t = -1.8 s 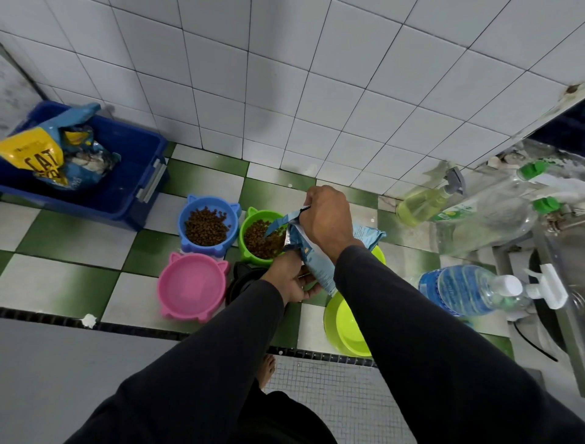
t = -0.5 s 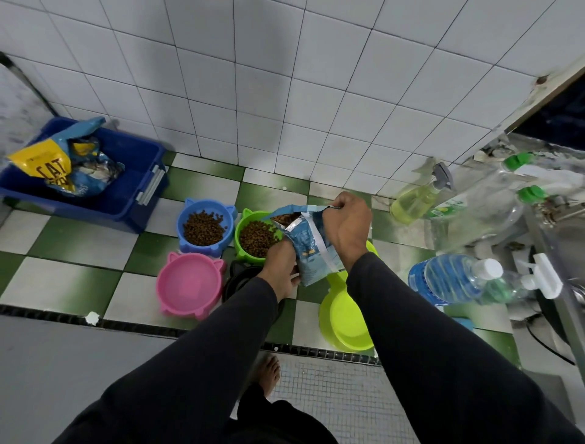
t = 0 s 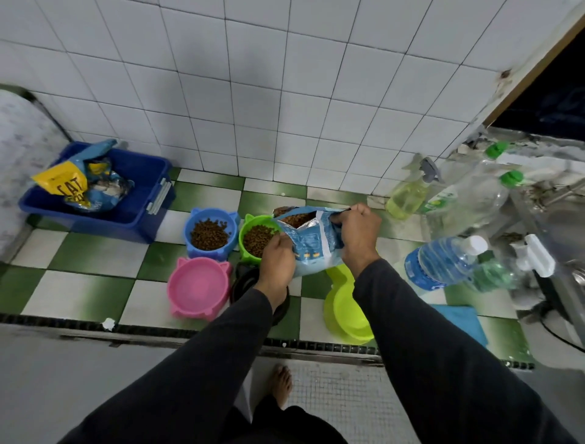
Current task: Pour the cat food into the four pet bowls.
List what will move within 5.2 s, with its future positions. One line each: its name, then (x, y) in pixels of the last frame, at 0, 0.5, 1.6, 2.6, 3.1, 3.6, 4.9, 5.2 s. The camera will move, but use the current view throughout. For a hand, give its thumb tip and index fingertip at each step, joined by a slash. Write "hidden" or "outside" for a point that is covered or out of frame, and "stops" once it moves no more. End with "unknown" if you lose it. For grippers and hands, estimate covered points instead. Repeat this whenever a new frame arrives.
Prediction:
light blue cat food bag: (313, 240) (305, 269) (299, 308) (300, 309) (296, 306) stops
left hand: (287, 240)/(300, 235) (294, 285)/(298, 250) (289, 322)/(295, 311) (291, 315)/(304, 310) stops
right hand: (330, 223)/(342, 221) (328, 251)/(348, 247) (327, 282)/(329, 285) (299, 274)/(299, 278) (292, 271)/(293, 272) (288, 270)/(288, 270) (292, 270)/(293, 272) (291, 270)/(293, 273)

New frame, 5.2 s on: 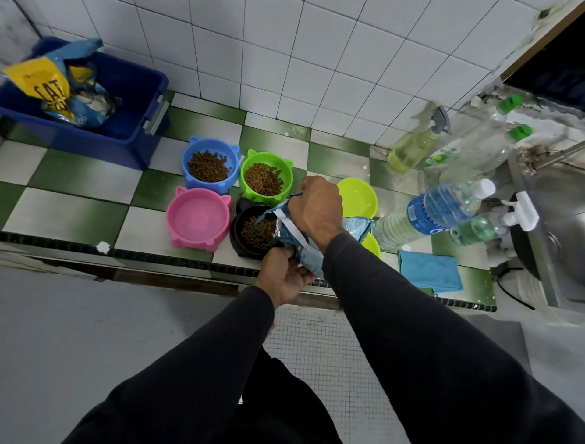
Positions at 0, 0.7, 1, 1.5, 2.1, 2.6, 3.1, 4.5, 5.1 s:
light blue cat food bag: (302, 238) (301, 239) (304, 241) (306, 244) (309, 243) (292, 239) (259, 229) (235, 222) (232, 222)
left hand: (296, 250)/(309, 245) (292, 248)/(307, 245) (294, 247)/(308, 248) (291, 243)/(304, 248) (287, 241)/(293, 236) (266, 237)/(277, 226) (233, 226)/(241, 214) (226, 226)/(238, 217) (226, 228)/(239, 219)
right hand: (302, 203)/(305, 203) (302, 203)/(306, 203) (305, 203)/(309, 204) (310, 207)/(312, 207) (330, 215)/(337, 216) (315, 222)/(327, 222) (277, 204)/(285, 204) (208, 180)/(206, 178) (200, 181)/(203, 171)

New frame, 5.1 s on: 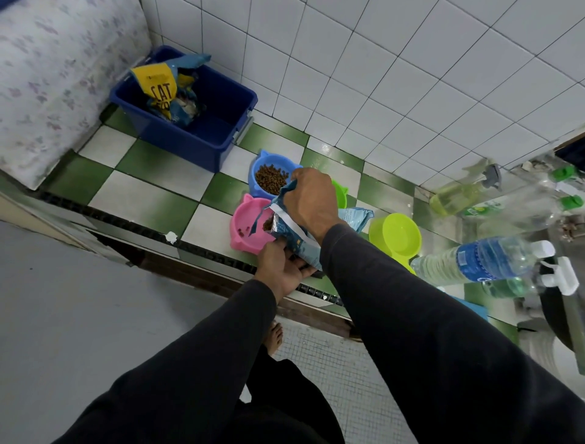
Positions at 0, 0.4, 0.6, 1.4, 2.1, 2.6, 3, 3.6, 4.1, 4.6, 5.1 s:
light blue cat food bag: (302, 236) (300, 237) (299, 236) (303, 234) (303, 235) (303, 235) (308, 238) (318, 237) (327, 234) (353, 223) (364, 217)
left hand: (291, 240)/(303, 234) (291, 238)/(304, 238) (291, 236)/(304, 239) (296, 234)/(308, 238) (295, 234)/(308, 236) (295, 234)/(309, 237) (298, 235)/(311, 237) (303, 236)/(311, 236) (306, 227)/(313, 218) (337, 207)/(343, 199) (343, 196)/(353, 193)
right hand: (287, 195)/(289, 186) (288, 194)/(290, 188) (289, 194)/(289, 190) (291, 191)/(293, 188) (291, 190)/(292, 187) (291, 191)/(293, 186) (296, 193)/(297, 188) (333, 203)/(330, 203) (355, 213)/(358, 207) (380, 213)/(402, 212) (391, 205)/(410, 196)

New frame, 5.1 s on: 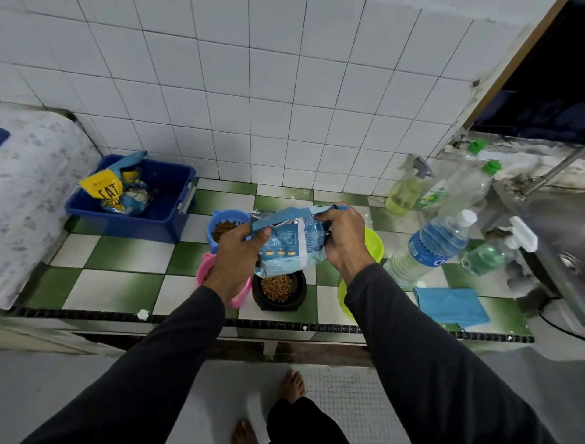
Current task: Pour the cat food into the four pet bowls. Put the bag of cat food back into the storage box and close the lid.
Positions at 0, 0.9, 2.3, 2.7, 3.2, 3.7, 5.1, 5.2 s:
light blue cat food bag: (292, 242) (288, 195) (141, 165) (132, 171) (144, 186) (141, 181) (120, 180) (120, 180)
blue box lid with black handle: (4, 136) (4, 136) (4, 136) (4, 136) (4, 136) (4, 136) outside outside
left hand: (266, 230)/(274, 224) (252, 172)/(257, 193) (145, 135)/(138, 133) (161, 145)/(155, 140) (148, 166)/(158, 157) (124, 177)/(138, 169) outside outside
right hand: (314, 223)/(324, 211) (314, 183)/(312, 180) (150, 168)/(151, 163) (138, 187)/(144, 178) (151, 194)/(164, 179) (144, 201)/(159, 185) outside outside

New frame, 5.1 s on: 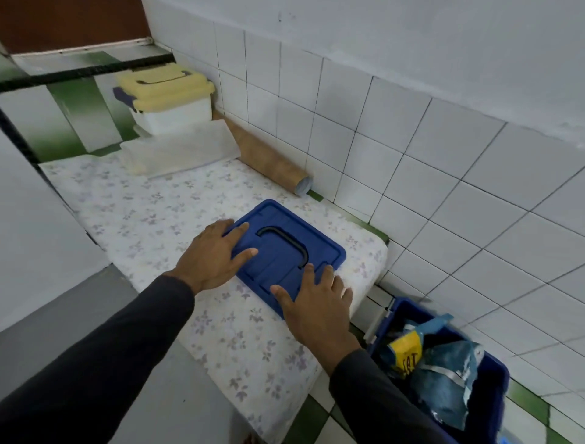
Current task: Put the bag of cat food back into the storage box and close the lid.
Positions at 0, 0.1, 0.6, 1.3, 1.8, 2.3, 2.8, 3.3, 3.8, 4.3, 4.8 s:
blue box lid with black handle: (282, 254) (282, 252) (279, 254) (384, 307) (437, 359) (433, 365) (434, 367) (435, 367) (440, 370) (440, 370) (446, 377)
left hand: (253, 249)/(242, 219) (255, 244)/(245, 217) (261, 229)/(250, 212) (359, 263)/(344, 243) (379, 323)/(386, 324) (381, 326)/(385, 309) (383, 328)/(384, 306) (386, 328)/(382, 302) (387, 326)/(392, 307) (389, 341)/(396, 316) (420, 370)/(412, 338)
right hand: (275, 283)/(311, 262) (273, 280)/(309, 261) (289, 265)/(310, 264) (443, 348)/(443, 321) (504, 400)/(507, 376) (495, 414)/(498, 386) (495, 412)/(517, 398) (492, 408)/(505, 405) (497, 413)/(510, 398) (477, 408)/(491, 396) (504, 433)/(514, 422)

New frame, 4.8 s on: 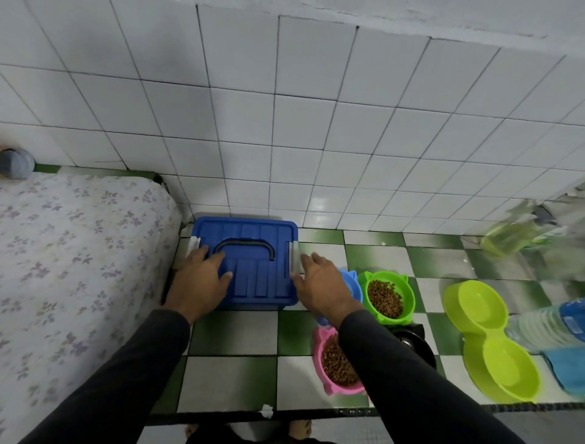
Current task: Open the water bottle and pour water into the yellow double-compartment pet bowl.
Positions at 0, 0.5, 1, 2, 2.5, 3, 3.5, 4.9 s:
water bottle with blue label and white cap: (553, 326) (553, 326) (553, 326) (553, 326) outside outside outside outside
left hand: (229, 270)/(218, 248) (329, 288)/(324, 250) (470, 354)/(452, 299) outside outside outside outside outside
right hand: (294, 271)/(304, 259) (385, 300)/(413, 274) (556, 393)/outside outside outside outside outside outside

